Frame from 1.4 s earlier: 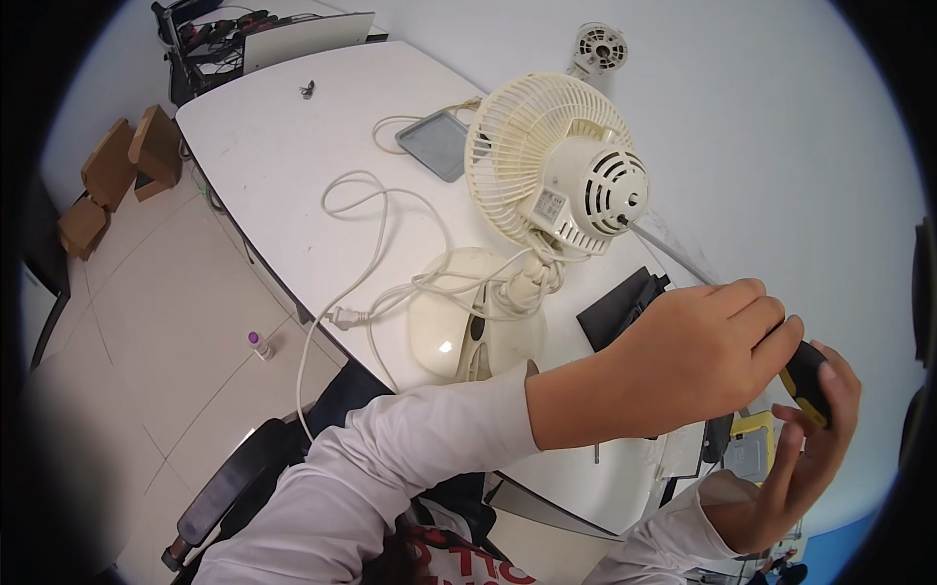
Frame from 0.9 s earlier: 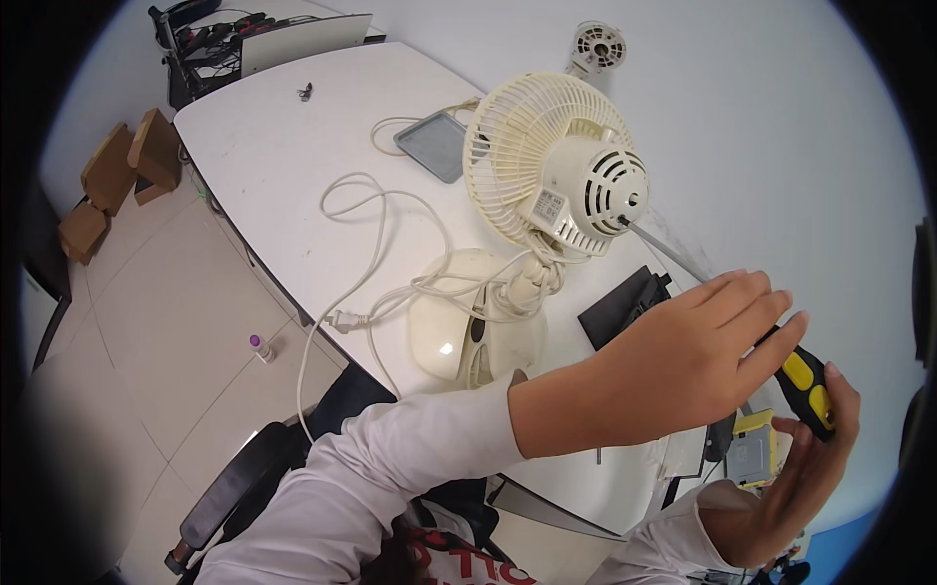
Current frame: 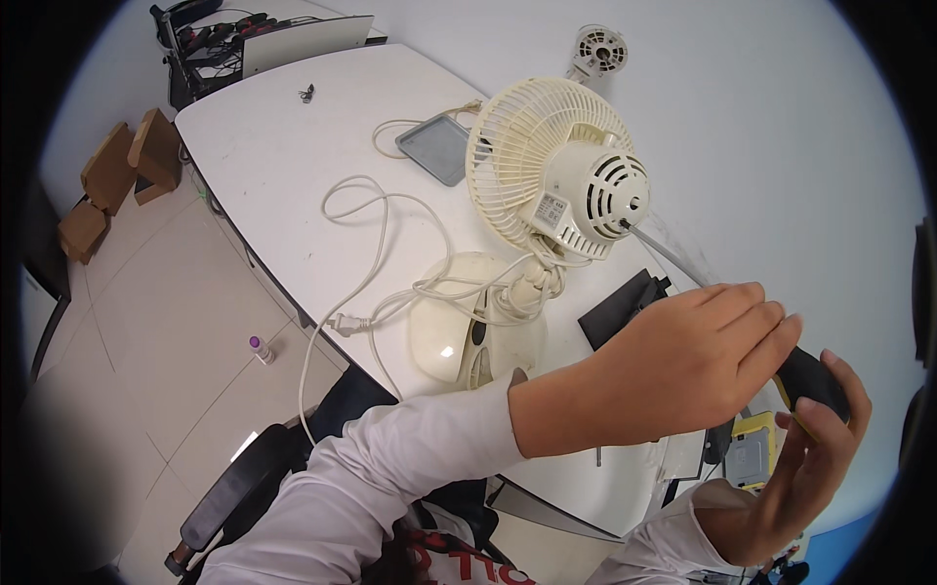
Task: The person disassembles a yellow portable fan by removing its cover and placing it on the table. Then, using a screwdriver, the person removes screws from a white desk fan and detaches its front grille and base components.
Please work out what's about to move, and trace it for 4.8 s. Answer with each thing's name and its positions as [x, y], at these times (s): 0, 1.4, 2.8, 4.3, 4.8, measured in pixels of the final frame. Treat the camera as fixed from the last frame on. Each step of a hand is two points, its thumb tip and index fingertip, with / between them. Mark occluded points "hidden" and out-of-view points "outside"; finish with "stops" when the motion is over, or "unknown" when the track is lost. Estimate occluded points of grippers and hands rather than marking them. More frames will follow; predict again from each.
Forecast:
black and yellow screwdriver: [794, 369] [786, 378] [766, 379] [741, 338] [738, 391]
left hand: [747, 364]/[784, 321] [750, 374]/[779, 333] [740, 367]/[752, 340] [614, 225]/[623, 213] [607, 221]/[623, 214]
right hand: [812, 429]/[822, 375] [795, 450]/[811, 400] [797, 440]/[827, 384] [731, 435]/[788, 414] unknown

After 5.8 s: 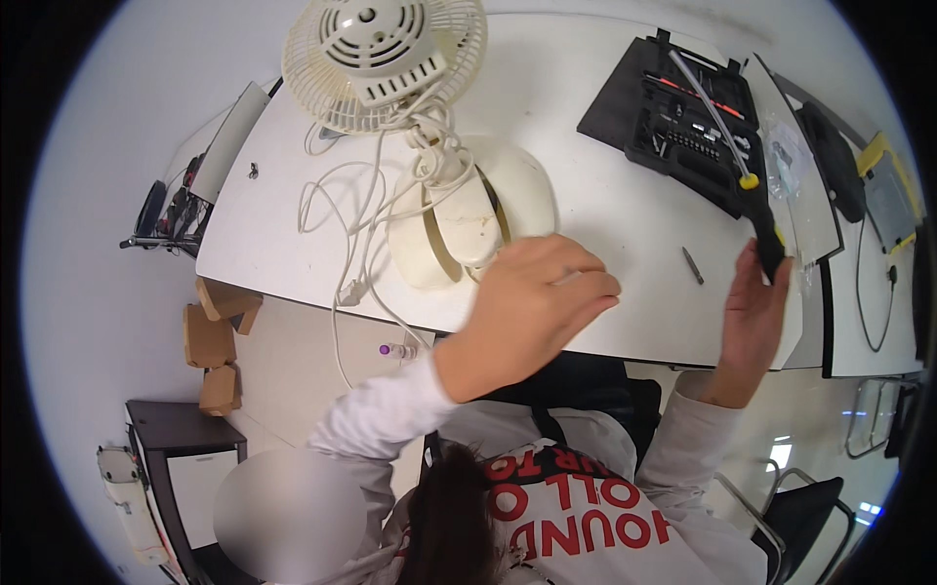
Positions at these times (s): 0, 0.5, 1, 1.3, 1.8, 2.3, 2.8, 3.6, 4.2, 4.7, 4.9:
white desk fan with power cord: [422, 132] [422, 132] [421, 118] [416, 118] [413, 126] [413, 118] [415, 107] [407, 114] stops
black and yellow screwdriver: [747, 178] [725, 207] [716, 212] [715, 220] [707, 224] [706, 245] [641, 213] [597, 228] stops
small silver screw: [602, 179] [649, 232] [643, 250] stops
left hand: [601, 304]/[607, 290] [641, 260]/[651, 236] [459, 262]/[468, 223] [459, 268]/[473, 226] [465, 275]/[479, 230] [501, 275]/[490, 224] [516, 283]/[505, 230] [165, 526]/[199, 541] [168, 537]/[198, 549] [174, 543]/[200, 548] [177, 544]/[202, 549]
right hand: [790, 267]/[769, 239] [759, 282]/[742, 258] [760, 292]/[744, 265] [760, 292]/[744, 266] [759, 290]/[746, 258] [784, 278]/[766, 243] [652, 275]/[686, 265] [596, 289]/[620, 271] stops

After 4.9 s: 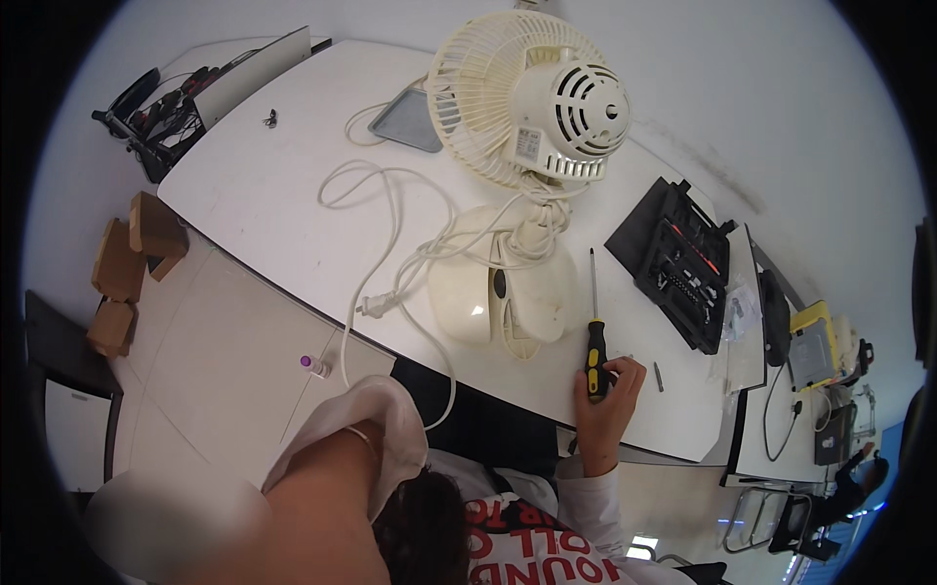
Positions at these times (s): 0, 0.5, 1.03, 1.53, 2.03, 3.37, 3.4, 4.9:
white desk fan with power cord: [527, 180] [527, 180] [527, 180] [527, 180] [528, 180] [403, 199] [401, 200] [413, 223]
right hand: [581, 375]/[609, 366] [583, 377]/[609, 367] [589, 373]/[615, 366] [563, 380]/[596, 352] [509, 354]/[557, 308] [531, 364]/[561, 318] [532, 365]/[561, 318] [412, 338]/[426, 288]

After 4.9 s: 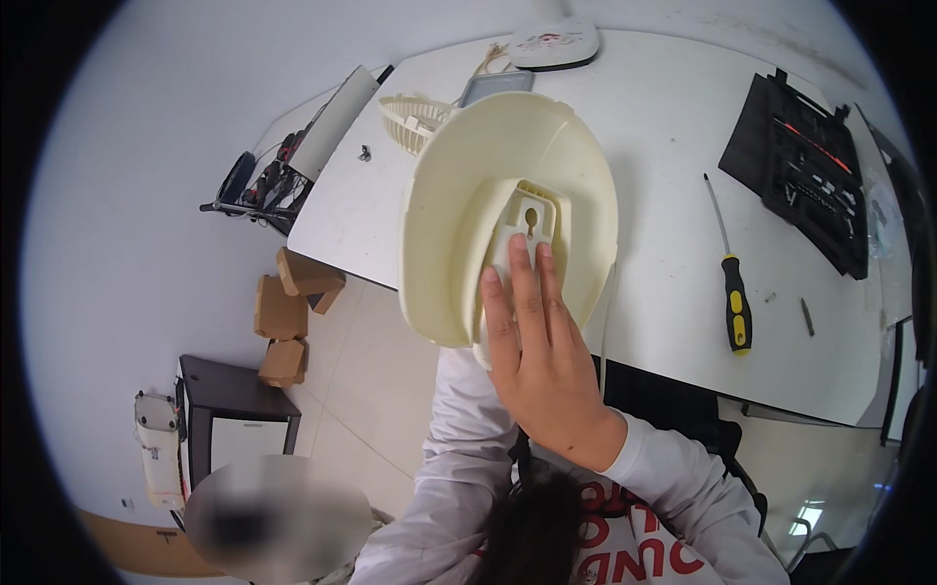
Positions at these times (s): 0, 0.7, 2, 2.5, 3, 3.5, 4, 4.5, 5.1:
white desk fan with power cord: [495, 205] [516, 189] [564, 182] [567, 191] [562, 189] [556, 163] stops
left hand: [475, 247]/[504, 237] [461, 184]/[494, 165] [537, 100]/[538, 94] [554, 101]/[558, 94] [539, 111]/[541, 108] [516, 155]/[517, 135] [531, 187]/[516, 158] [513, 165]/[522, 164] [502, 164]/[503, 146]
right hand: [509, 317]/[501, 266] [601, 322]/[622, 246] unknown

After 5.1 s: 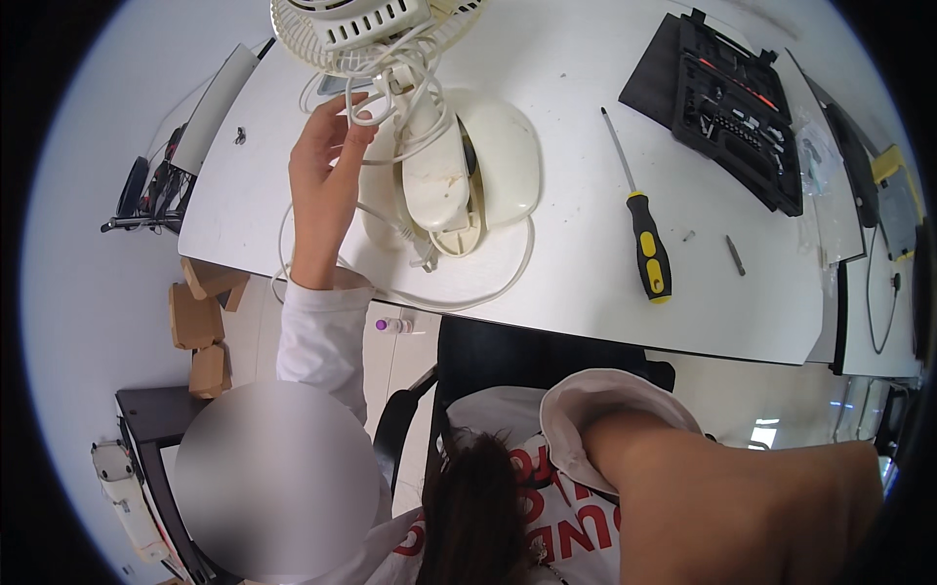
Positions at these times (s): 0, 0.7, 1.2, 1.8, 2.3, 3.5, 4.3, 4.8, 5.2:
white desk fan with power cord: [422, 105] [422, 105] [422, 105] [422, 105] [435, 78] [439, 61] [440, 67] [441, 72] [446, 85]
left hand: [362, 120]/[364, 101] [402, 147]/[392, 105] [508, 179]/[471, 110] [475, 264]/[462, 205] [455, 253]/[438, 223] [436, 226]/[390, 197] [417, 220]/[386, 186] [441, 237]/[379, 185] [430, 236]/[378, 189]

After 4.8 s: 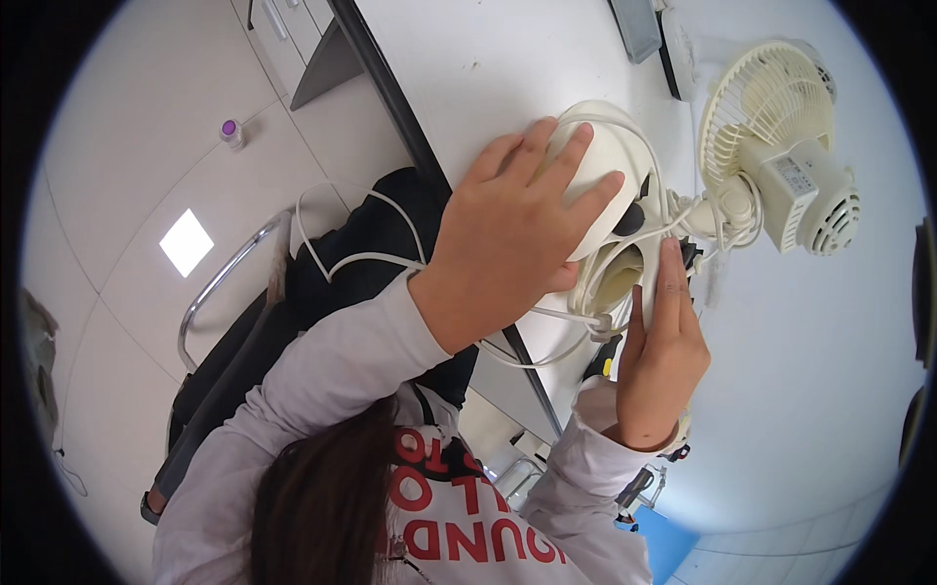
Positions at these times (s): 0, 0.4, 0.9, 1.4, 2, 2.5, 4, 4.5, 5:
white desk fan with power cord: [703, 197] [690, 196] [691, 194] [691, 171] [710, 184] [704, 166] [726, 179] [727, 178] [731, 161]
left hand: [566, 252]/[622, 182] [558, 236]/[609, 172] [545, 222]/[609, 163] [539, 193]/[604, 131] [658, 211]/[707, 165] [658, 185]/[709, 154] [703, 192]/[734, 171] [703, 190]/[733, 168] [727, 170]/[737, 145]
right hand: [643, 294]/[669, 239] [636, 289]/[662, 233] [620, 283]/[652, 232] [622, 254]/[652, 216] [717, 251]/[730, 236] [733, 240]/[736, 223] [691, 249]/[781, 257] [694, 252]/[778, 257] [725, 239]/[785, 231]

